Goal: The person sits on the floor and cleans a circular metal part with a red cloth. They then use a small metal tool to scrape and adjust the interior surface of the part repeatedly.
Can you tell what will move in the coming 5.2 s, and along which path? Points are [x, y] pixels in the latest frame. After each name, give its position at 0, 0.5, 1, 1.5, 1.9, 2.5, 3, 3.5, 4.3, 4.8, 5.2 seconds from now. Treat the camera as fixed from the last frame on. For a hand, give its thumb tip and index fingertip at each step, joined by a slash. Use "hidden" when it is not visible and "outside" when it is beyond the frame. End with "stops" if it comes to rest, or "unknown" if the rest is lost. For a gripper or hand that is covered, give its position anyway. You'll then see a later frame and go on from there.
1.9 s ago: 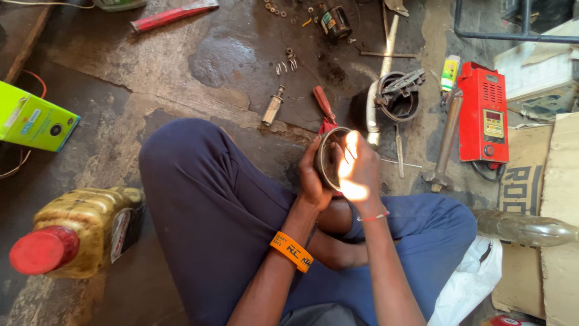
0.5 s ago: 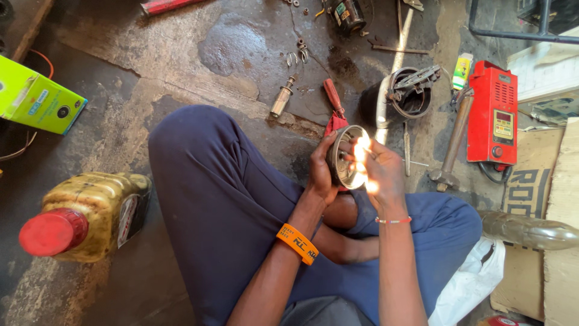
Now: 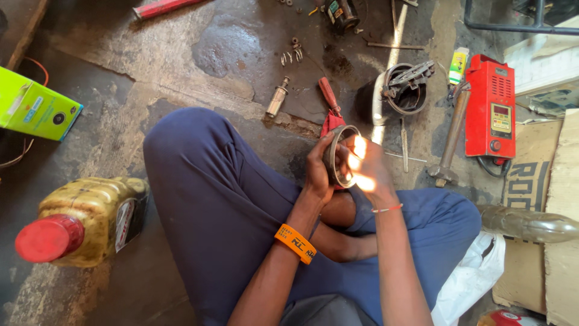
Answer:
circular metal housing cover: [344, 157] [341, 157] [343, 157] [342, 157] [346, 160] [342, 161] [340, 159] [342, 159] [340, 160] [334, 164] [340, 156]
left hand: [329, 133]/[344, 146] [325, 133]/[345, 150] [324, 134]/[339, 149] [323, 135]/[336, 145] [325, 139]/[336, 146] [324, 143]/[341, 144] [322, 138]/[334, 136] [326, 135]/[341, 136] [327, 134]/[344, 146] [321, 136]/[338, 141] [319, 135]/[340, 135]
right hand: [339, 148]/[340, 152] [337, 154]/[340, 152] [341, 155]/[340, 153] [343, 149]/[343, 149] [343, 152]/[343, 153] [347, 154]/[343, 156] [352, 152]/[354, 145] [352, 163]/[349, 156] [340, 149]/[340, 148] [335, 154]/[330, 143] [354, 148]/[353, 144]

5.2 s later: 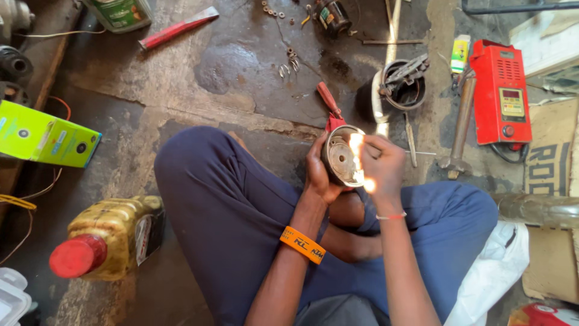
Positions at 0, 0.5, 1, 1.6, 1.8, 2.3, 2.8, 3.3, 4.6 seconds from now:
circular metal housing cover: [345, 156] [339, 161] [336, 157] [338, 159] [334, 160] [336, 161] [334, 153] stops
left hand: [323, 136]/[343, 135] [325, 137]/[342, 146] [322, 134]/[337, 142] [321, 135]/[344, 141] [318, 142]/[333, 142] [319, 143]/[330, 143] [316, 133]/[332, 135] [317, 134]/[331, 135] [312, 132]/[334, 136]
right hand: [358, 147]/[356, 143] [338, 151]/[337, 147] [333, 147]/[333, 144] [334, 149]/[335, 145] [335, 148]/[335, 141] [337, 149]/[337, 144] [338, 145]/[339, 142] [336, 143]/[337, 139] [344, 152]/[340, 141]

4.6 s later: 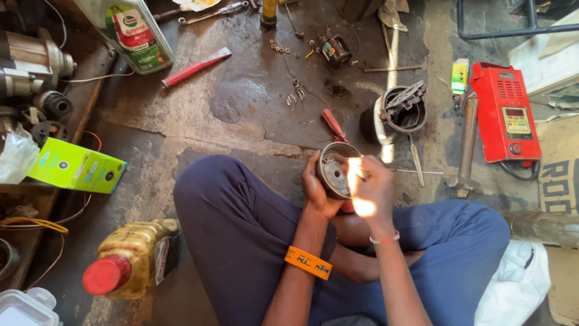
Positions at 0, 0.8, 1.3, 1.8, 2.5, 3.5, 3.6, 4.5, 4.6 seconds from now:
right hand: [348, 170]/[343, 160] [344, 164]/[341, 160] [343, 166]/[346, 159] [337, 169]/[336, 161] stops

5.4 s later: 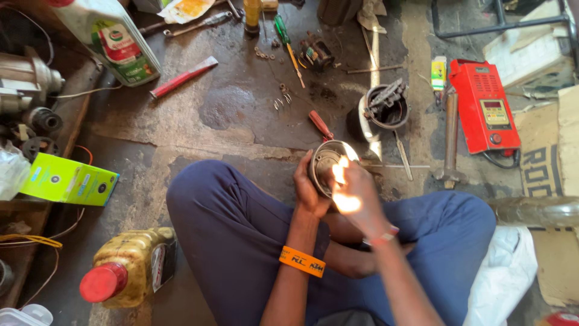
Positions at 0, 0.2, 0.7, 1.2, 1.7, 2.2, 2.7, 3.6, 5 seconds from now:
circular metal housing cover: [332, 168] [337, 166] [356, 164] [340, 150] [331, 151] [328, 148] [329, 145] [325, 144] [336, 153]
small grey scraping piece: hidden [383, 171] [468, 189] hidden hidden hidden hidden hidden hidden
left hand: [308, 151]/[330, 147] [300, 146]/[335, 137] [316, 128]/[350, 128] [315, 134]/[336, 119] [308, 134]/[328, 138] [307, 128]/[331, 129] [310, 125]/[326, 127] [306, 127]/[320, 124] [319, 131]/[335, 141]
right hand: [336, 178]/[332, 173] [408, 177]/[398, 168] [482, 200]/[480, 184] [337, 132]/[335, 134] [326, 138]/[326, 131] [322, 138]/[321, 138] [326, 130]/[329, 136] [323, 129]/[324, 133] [340, 141]/[336, 144]

